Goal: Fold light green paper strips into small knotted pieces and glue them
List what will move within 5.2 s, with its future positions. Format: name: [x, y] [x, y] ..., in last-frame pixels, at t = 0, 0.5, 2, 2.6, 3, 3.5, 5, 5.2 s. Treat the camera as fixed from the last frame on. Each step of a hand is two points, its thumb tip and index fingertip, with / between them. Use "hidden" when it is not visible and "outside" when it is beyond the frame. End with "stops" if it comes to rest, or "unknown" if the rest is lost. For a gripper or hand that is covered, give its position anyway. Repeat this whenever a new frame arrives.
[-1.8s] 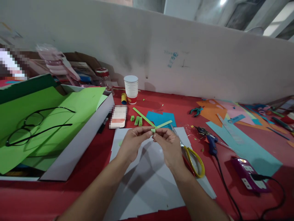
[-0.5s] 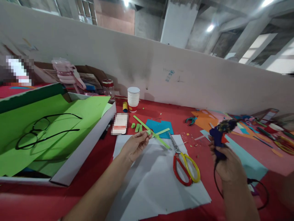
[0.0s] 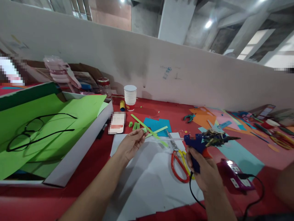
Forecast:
small pale green folded paper piece: [145, 130] [140, 127] [147, 131] [147, 131] [147, 131] [147, 131] [150, 135] [150, 135]
blue hot glue gun: [200, 142] [196, 127] [167, 149] [166, 151] [165, 152] [164, 154] [198, 141] [198, 141]
left hand: [144, 132]/[142, 131] [138, 129]/[138, 127] [147, 133]/[146, 130] [147, 133]/[146, 130] [147, 134]/[146, 131] [147, 133]/[146, 132] [149, 134]/[146, 134] [150, 135]/[149, 133]
right hand: [189, 149]/[188, 155] [192, 137]/[200, 133] [164, 155]/[165, 148] [163, 156]/[166, 148] [164, 158]/[165, 148] [163, 158]/[163, 149] [153, 138]/[152, 133] [153, 139]/[151, 133]

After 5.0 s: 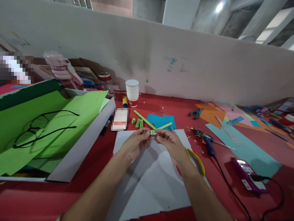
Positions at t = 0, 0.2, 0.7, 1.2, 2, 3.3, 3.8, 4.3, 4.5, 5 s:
small pale green folded paper piece: [153, 133] [153, 133] hidden hidden hidden [146, 142] [148, 139] [149, 137] [151, 135] [152, 136]
left hand: [151, 132]/[149, 132] [152, 133]/[152, 131] [148, 141]/[154, 140] unknown
right hand: [157, 137]/[155, 131] [156, 138]/[154, 131] [164, 134]/[163, 132] [163, 135]/[160, 133] [160, 139]/[154, 137] [149, 146]/[146, 139] [150, 144]/[145, 145] [152, 141]/[150, 139] [153, 137]/[153, 136] [152, 140]/[153, 135]

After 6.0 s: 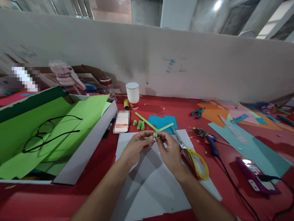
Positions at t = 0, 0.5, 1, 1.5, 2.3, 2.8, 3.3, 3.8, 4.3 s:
small pale green folded paper piece: [155, 135] [153, 135] [154, 138] [147, 134] [134, 127] stops
left hand: [154, 137]/[154, 133] [152, 136]/[152, 132] [155, 138]/[155, 132] [150, 136]/[148, 132] [131, 129]/[134, 126] [127, 120]/[129, 119] [133, 117]/[136, 116] [132, 83]/[133, 79] [138, 121]/[136, 122]
right hand: [157, 139]/[155, 134] [155, 141]/[155, 131] [157, 141]/[153, 136] [156, 142]/[154, 131] [158, 142]/[151, 136] [157, 140]/[153, 138] [157, 139]/[158, 148] [158, 138]/[154, 139] [156, 139]/[156, 145]

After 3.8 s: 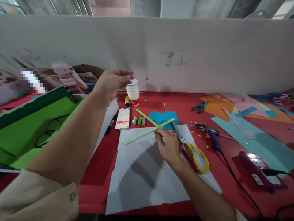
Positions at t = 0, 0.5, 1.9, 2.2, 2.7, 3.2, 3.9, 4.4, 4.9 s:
small green folded paper piece: [135, 118] hidden [154, 132] [155, 134] [156, 135] [156, 134] [156, 132] [155, 133] [153, 135]
left hand: [128, 79]/[131, 75] [139, 117]/[136, 118] [152, 132]/[152, 123] [152, 133]/[151, 120] [155, 135]/[153, 127] [156, 136]/[156, 128] [152, 129]/[151, 135] [156, 135]/[156, 127] [154, 135]/[154, 124]
right hand: [157, 133]/[153, 134] [155, 134]/[155, 140] [155, 134]/[152, 126] [152, 135]/[152, 126] [156, 135]/[152, 132] [158, 136]/[151, 134] [156, 132]/[154, 128] [158, 136]/[153, 128] [152, 137]/[150, 129]

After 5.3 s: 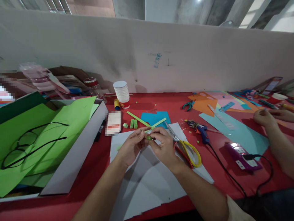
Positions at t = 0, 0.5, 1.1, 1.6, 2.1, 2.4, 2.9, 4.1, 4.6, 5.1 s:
small green folded paper piece: [149, 138] [147, 135] [148, 136] [152, 132] [127, 118] [125, 117] [127, 119] [128, 119] [136, 119] [142, 130]
left hand: [145, 131]/[150, 128] [146, 134]/[148, 127] [147, 135]/[148, 128] [135, 127]/[134, 125] [106, 125]/[103, 124] [106, 125]/[103, 124] [106, 125]/[103, 125] [126, 198]/[168, 172] [130, 124]/[129, 120] [141, 130]/[146, 129]
right hand: [148, 138]/[145, 138] [145, 140]/[144, 129] [149, 138]/[144, 129] [150, 135]/[149, 129] [129, 119]/[124, 116] [127, 119]/[123, 117] [133, 113]/[128, 113] [129, 120]/[125, 117] [138, 120]/[138, 116] [145, 131]/[143, 128]

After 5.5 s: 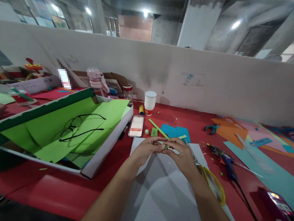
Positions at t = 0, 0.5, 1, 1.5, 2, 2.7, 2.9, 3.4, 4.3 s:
small green folded paper piece: [166, 147] [165, 148] [165, 149] [166, 145] [165, 145] [167, 141] [167, 141] [167, 141] [148, 124]
left hand: [167, 146]/[168, 141] [166, 147]/[166, 139] [166, 148]/[166, 142] [166, 147]/[165, 139] [165, 142]/[167, 140] [165, 143]/[165, 141] [165, 143]/[164, 141] [167, 144]/[165, 141] [140, 130]/[135, 128]
right hand: [165, 148]/[162, 143] [164, 149]/[158, 143] [161, 151]/[158, 145] [162, 149]/[160, 140] [165, 147]/[161, 142] [168, 145]/[166, 137] [168, 146]/[167, 135] [168, 146]/[165, 137] [149, 126]/[146, 123]

